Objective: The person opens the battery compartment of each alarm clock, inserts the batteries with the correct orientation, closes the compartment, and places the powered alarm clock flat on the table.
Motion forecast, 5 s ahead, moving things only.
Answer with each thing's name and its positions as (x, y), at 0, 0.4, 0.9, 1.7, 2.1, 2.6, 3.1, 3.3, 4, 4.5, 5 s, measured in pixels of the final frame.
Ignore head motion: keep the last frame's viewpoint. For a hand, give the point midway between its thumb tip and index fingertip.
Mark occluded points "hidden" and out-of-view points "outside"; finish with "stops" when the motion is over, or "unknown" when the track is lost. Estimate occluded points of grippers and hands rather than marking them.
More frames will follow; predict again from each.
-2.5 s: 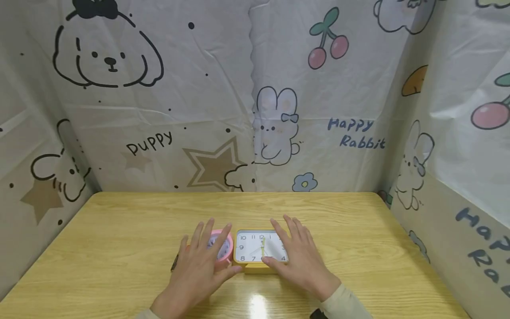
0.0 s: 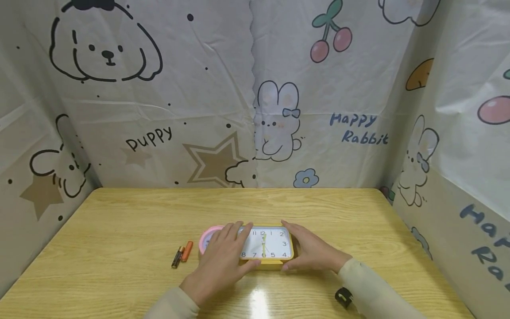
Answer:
yellow rectangular alarm clock: (265, 246) (264, 246) (271, 245) (278, 240) (285, 241) (288, 243) (284, 242) (281, 242) stops
left hand: (252, 238) (251, 239) (249, 241) (249, 242) (249, 242) (250, 243) (250, 244) (250, 244) (250, 244) (249, 244) (250, 249)
right hand: (275, 240) (275, 240) (283, 239) (283, 228) (283, 225) (280, 223) (269, 224) (265, 224) (270, 221) (278, 229) (276, 240)

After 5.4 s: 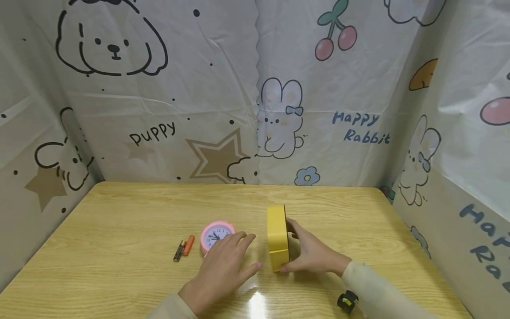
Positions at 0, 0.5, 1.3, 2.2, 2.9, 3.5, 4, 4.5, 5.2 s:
left hand: (252, 245) (251, 246) (245, 245) (245, 237) (250, 234) (254, 238) stops

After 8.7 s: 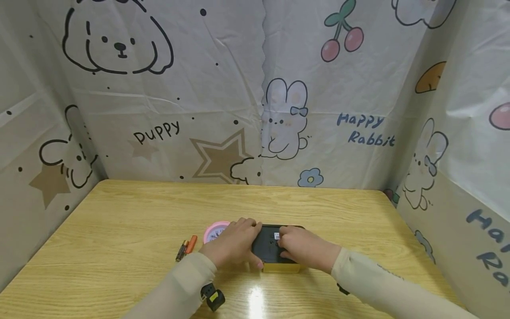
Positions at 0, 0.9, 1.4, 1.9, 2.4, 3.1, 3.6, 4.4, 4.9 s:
right hand: (276, 250) (276, 248) (280, 244) (280, 243) (279, 243) (280, 244) (279, 241) (287, 236) (295, 233)

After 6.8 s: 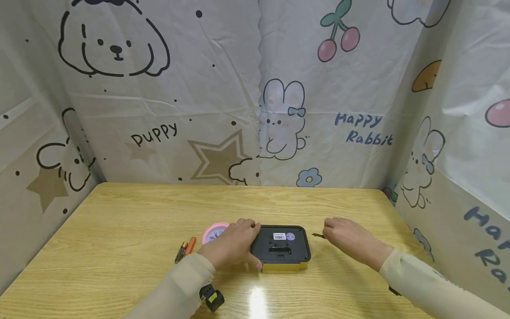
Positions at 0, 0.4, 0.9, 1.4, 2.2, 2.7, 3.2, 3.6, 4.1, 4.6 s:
black battery compartment cover: (319, 236) (321, 239) (321, 241) (322, 245) (322, 248) (321, 249) (322, 249) (322, 249) (320, 249) hidden
right hand: (321, 236) (323, 239) (324, 240) (325, 241) (325, 245) (325, 247) (325, 249) (320, 251) (313, 241) (304, 236)

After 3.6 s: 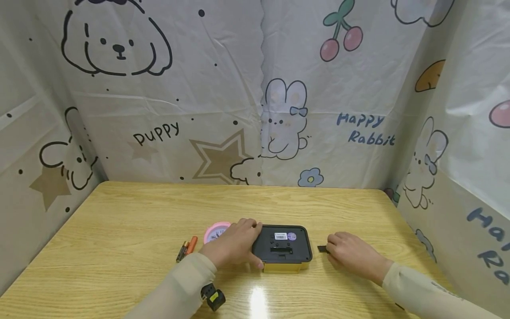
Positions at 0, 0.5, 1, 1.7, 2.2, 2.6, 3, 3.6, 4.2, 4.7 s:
right hand: (322, 251) (315, 241) (305, 236) (294, 236) (290, 239) stops

